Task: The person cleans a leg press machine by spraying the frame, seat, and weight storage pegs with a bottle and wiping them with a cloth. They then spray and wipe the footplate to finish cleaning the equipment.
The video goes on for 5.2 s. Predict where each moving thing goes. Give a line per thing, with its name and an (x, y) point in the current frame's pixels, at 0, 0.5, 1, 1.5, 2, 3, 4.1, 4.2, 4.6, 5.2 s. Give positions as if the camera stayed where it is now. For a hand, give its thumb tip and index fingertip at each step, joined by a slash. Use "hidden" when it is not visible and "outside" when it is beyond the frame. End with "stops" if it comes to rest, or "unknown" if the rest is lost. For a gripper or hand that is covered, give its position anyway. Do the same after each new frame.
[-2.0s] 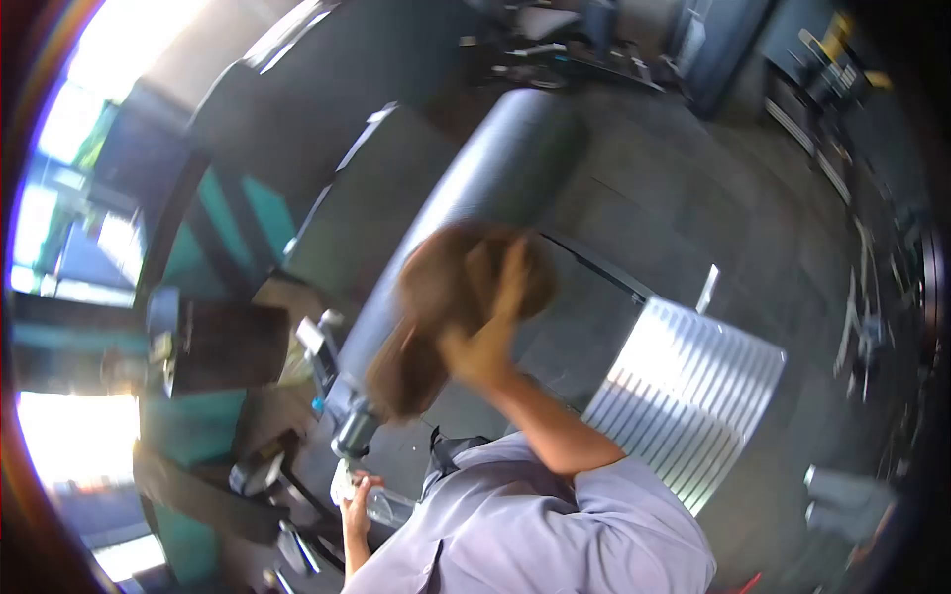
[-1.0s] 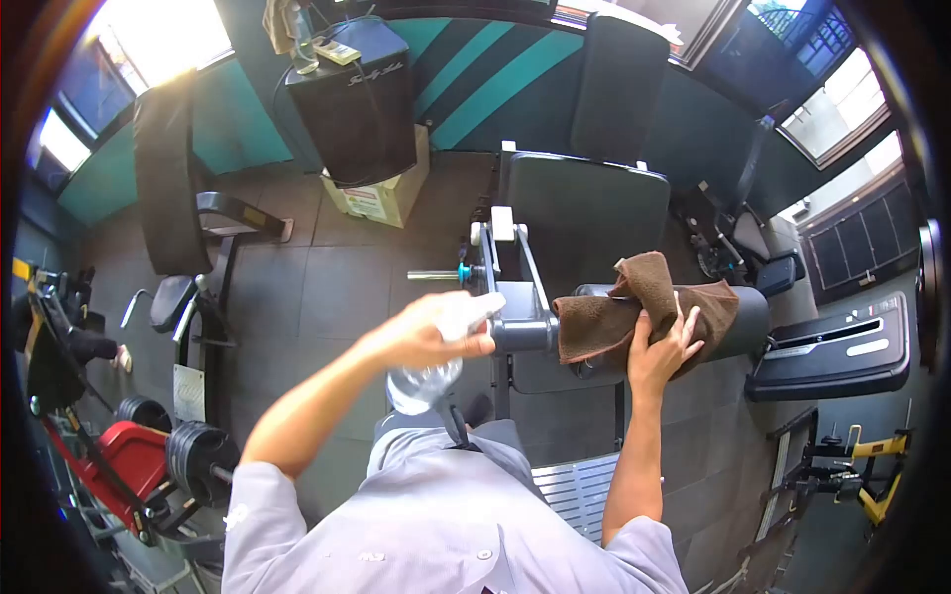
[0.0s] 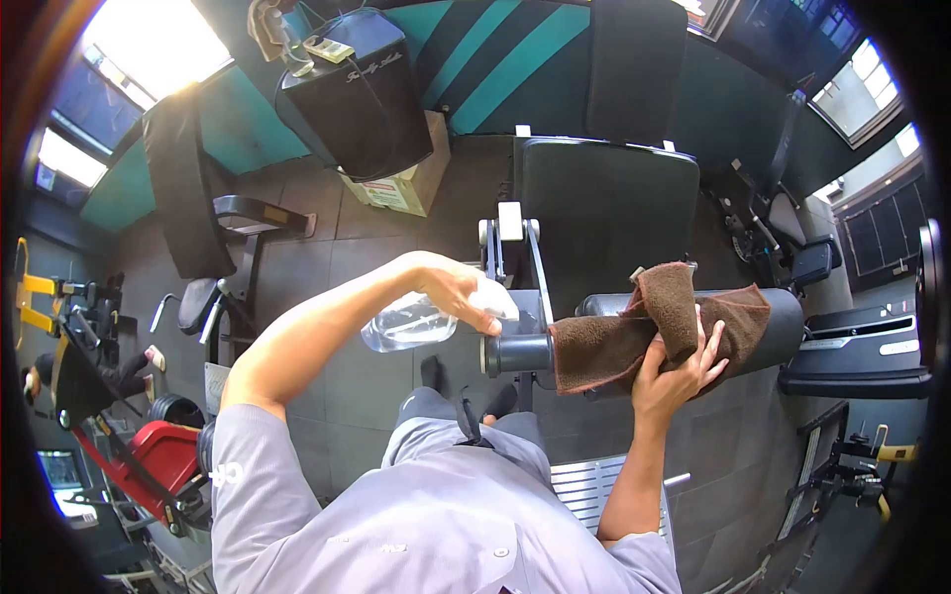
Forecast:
brown cloth: (658, 330) (515, 303) (653, 358) (505, 302) (568, 447) (522, 396) (535, 309) (545, 303) (557, 381) (546, 371)
clear spray bottle with white nozzle: (431, 316) (351, 298) (301, 283) (307, 300) (313, 370) (412, 448) (314, 403) (309, 399) (261, 409) (329, 392)
left hand: (499, 335)/(514, 314) (365, 315)/(390, 307) (311, 281)/(337, 279) (319, 302)/(347, 293) (323, 367)/(345, 346) (444, 445)/(443, 432) (338, 384)/(335, 369) (326, 378)/(324, 353) (277, 383)/(272, 367) (354, 372)/(344, 363)
right hand: (658, 331)/(690, 310) (501, 313)/(519, 303) (705, 366)/(733, 359) (479, 321)/(505, 307) (557, 457)/(544, 436) (573, 403)/(571, 371) (499, 300)/(530, 294) (518, 283)/(529, 301) (519, 395)/(550, 375) (556, 369)/(553, 346)

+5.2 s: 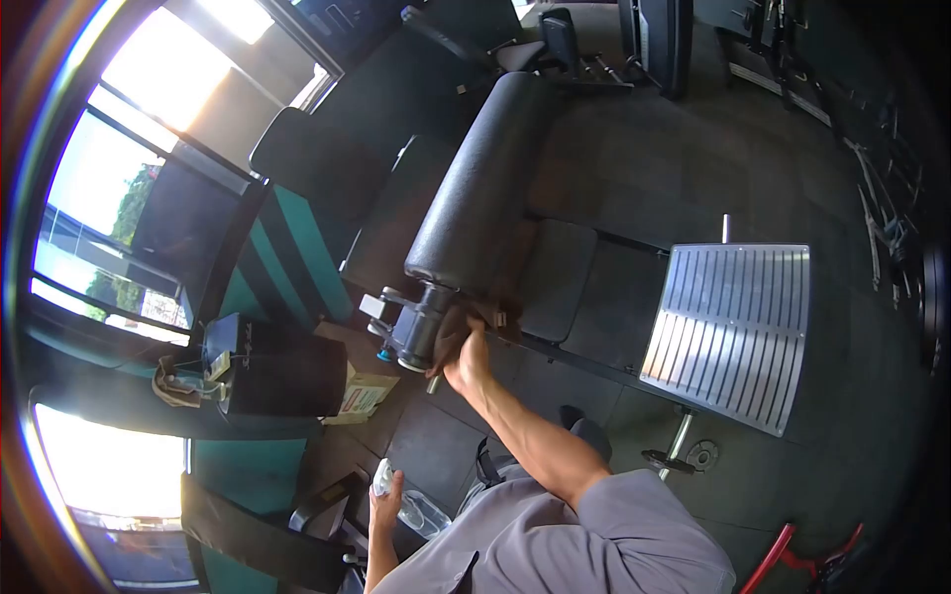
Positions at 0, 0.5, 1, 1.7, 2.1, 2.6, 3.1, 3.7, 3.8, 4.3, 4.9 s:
brown cloth: (468, 327) (410, 253) (386, 340) (372, 329) (359, 350) (446, 405) (445, 420) (398, 335) (411, 334) stops
clear spray bottle with white nozzle: (407, 502) (420, 509) (444, 529) (382, 512) (327, 445) (370, 387) (395, 351) (398, 358) (397, 368) (398, 384) (417, 361)
left hand: (399, 472)/(396, 478) (409, 484)/(409, 489) (426, 509)/(431, 513) (373, 495)/(376, 500) (332, 434)/(332, 433) (379, 383)/(377, 372) (402, 349)/(400, 342) (405, 359)/(403, 354) (403, 367)/(402, 363) (403, 383)/(404, 380) (421, 352)/(422, 348)
right hand: (468, 318)/(449, 313) (417, 294)/(419, 266) (397, 368)/(378, 337) (380, 355)/(378, 335) (359, 365)/(365, 338) (448, 407)/(468, 394) (443, 427)/(465, 424) (400, 333)/(395, 333) (416, 340)/(411, 333) (422, 338)/(405, 335) (411, 329)/(392, 332)

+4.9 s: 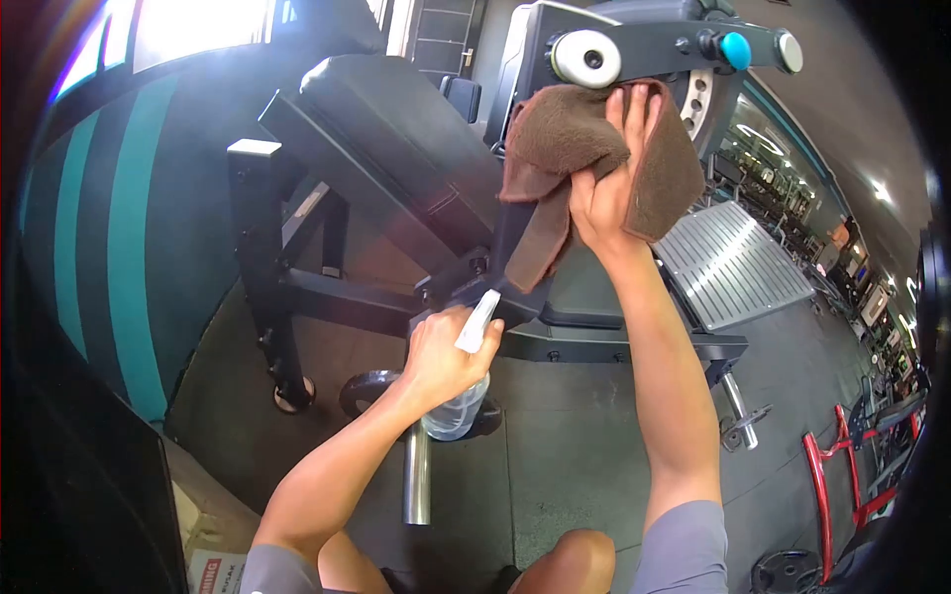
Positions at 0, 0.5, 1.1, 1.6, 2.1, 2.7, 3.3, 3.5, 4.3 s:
brown cloth: (597, 163) (518, 260) (421, 338) (320, 317) (349, 277) (509, 296) (445, 320) (338, 272) (383, 306)
clear spray bottle with white nozzle: (462, 379) (375, 488) (376, 466) (341, 475) (333, 477) (345, 488) (386, 514) (398, 508) (369, 508)
left hand: (496, 325)/(476, 331) (394, 466)/(386, 459) (399, 458)/(384, 440) (368, 463)/(346, 438) (365, 469)/(350, 451) (377, 478)/(363, 462) (417, 509)/(396, 470) (426, 507)/(410, 463) (381, 514)/(384, 480)
right hand: (577, 157)/(613, 91) (511, 272)/(513, 207) (421, 373)/(425, 354) (300, 290)/(322, 273) (336, 252)/(346, 268) (579, 277)/(563, 258) (464, 317)/(446, 337) (324, 299)/(326, 262) (371, 309)/(377, 303)

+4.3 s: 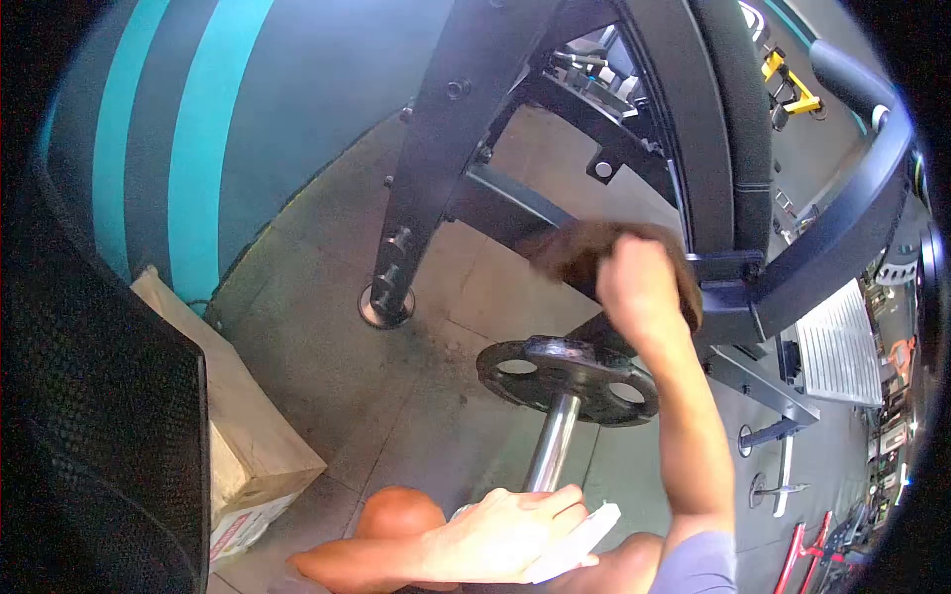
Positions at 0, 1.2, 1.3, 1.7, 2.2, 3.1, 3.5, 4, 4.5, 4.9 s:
brown cloth: (617, 264) (761, 431) (770, 393) (701, 330) (746, 376) (751, 347) (720, 365) (612, 351) (745, 411) (706, 350)
clear spray bottle with white nozzle: (565, 546) (599, 559) (610, 550) (638, 539) (642, 543) (642, 585) (637, 592) outside (633, 590) (638, 553)
left hand: (586, 558)/(594, 512) (624, 569)/(609, 540) (632, 559)/(620, 533) (651, 554)/(633, 523) (655, 561)/(637, 525) outside/(649, 572) outside/(649, 581) outside outside/(645, 572) (655, 565)/(646, 534)
right hand: (602, 262)/(604, 255) (795, 440)/(786, 413) (783, 410)/(775, 389) (674, 344)/(690, 340) (726, 387)/(743, 369) (735, 344)/(747, 326) (723, 353)/(723, 338) (627, 363)/(627, 358) (775, 429)/(771, 401) (678, 355)/(692, 342)

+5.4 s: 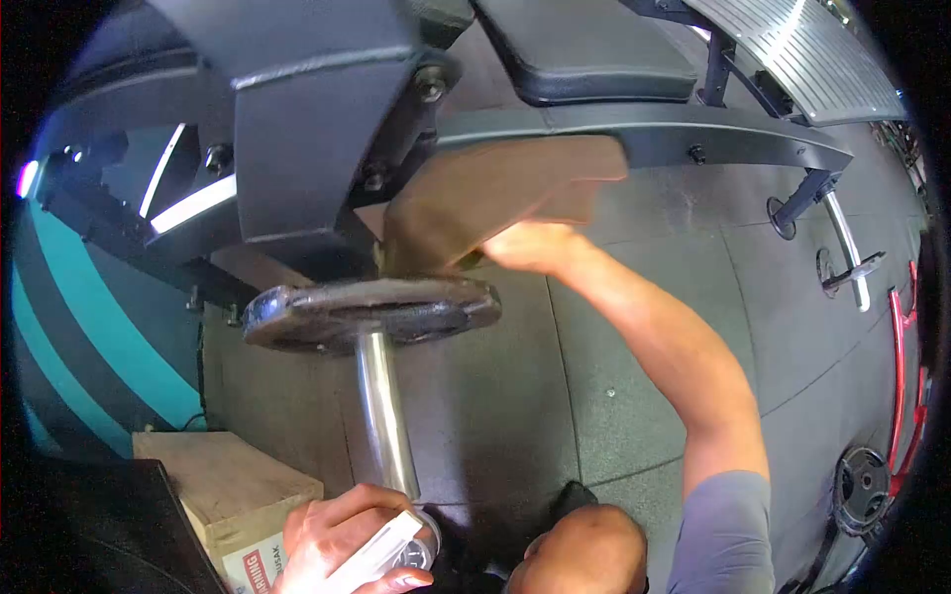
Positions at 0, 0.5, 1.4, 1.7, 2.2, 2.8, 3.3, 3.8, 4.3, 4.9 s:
brown cloth: (490, 193) (563, 174) (588, 99) (741, 146) (697, 142) (626, 157) (729, 272) (808, 234) (786, 219) (559, 151)
clear spray bottle with white nozzle: (386, 552) (416, 526) (441, 559) (404, 530) (452, 531) (448, 535) (564, 347) (587, 263) (661, 276) (636, 516)
left hand: (443, 583)/(407, 524) (456, 567)/(436, 505) (463, 593)/(440, 533) (420, 558)/(389, 516) (479, 567)/(443, 510) (484, 566)/(443, 514) (580, 270)/(551, 267) (596, 199)/(575, 203) (689, 273)/(674, 261) (687, 512)/(673, 480)
right hand: (474, 238)/(448, 212) (491, 193)/(482, 148) (518, 169)/(539, 117) (732, 112)/(750, 126) (642, 115)/(665, 120) (546, 155)/(593, 114) (760, 267)/(735, 256) (871, 221)/(847, 199) (745, 264)/(732, 212) (496, 198)/(466, 168)

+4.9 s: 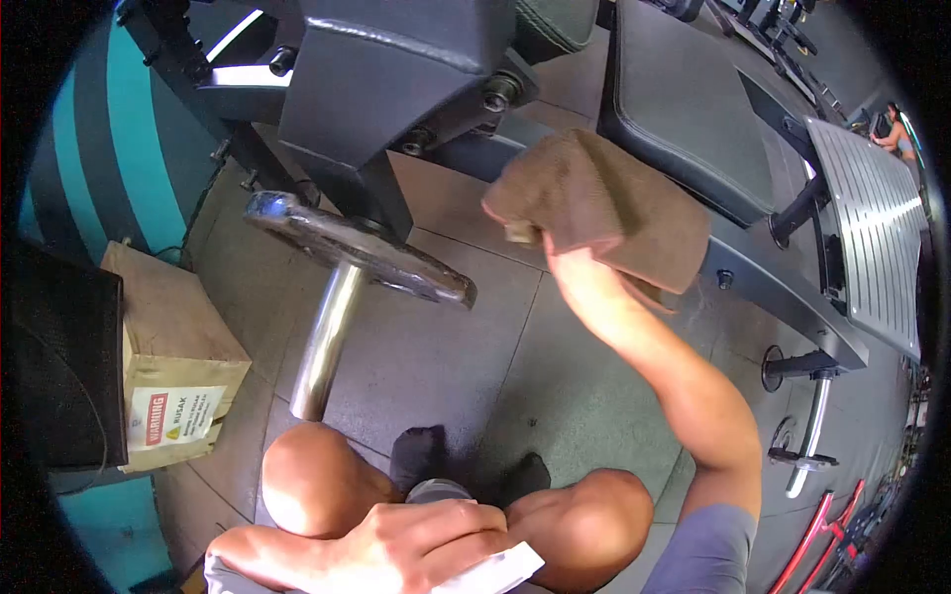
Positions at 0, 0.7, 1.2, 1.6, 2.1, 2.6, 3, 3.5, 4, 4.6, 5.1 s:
brown cloth: (602, 208) (484, 178) (638, 302) (620, 268) (602, 184) (729, 251) (597, 294) (699, 320) (798, 302) (771, 289) (776, 288)
clear spray bottle with white nozzle: (464, 549) (512, 530) (489, 550) (476, 553) (512, 499) (463, 500) (517, 467) (546, 461) (505, 453) (571, 442) (578, 435)
left hand: (504, 572)/(507, 542) (547, 554)/(528, 514) (532, 560)/(534, 520) (520, 570)/(532, 526) (530, 526)/(537, 494) (508, 515)/(509, 472) (545, 515)/(493, 456) (558, 463)/(525, 444) (514, 458)/(467, 439) (574, 445)/(536, 429) (578, 445)/(540, 423)
right hand: (521, 216)/(511, 174) (464, 204)/(451, 168) (649, 313)/(650, 277) (600, 310)/(598, 280) (558, 225)/(591, 157) (716, 243)/(753, 226) (589, 297)/(594, 270) (716, 341)/(685, 307) (810, 284)/(815, 277) (741, 290)/(785, 263) (718, 315)/(780, 278)

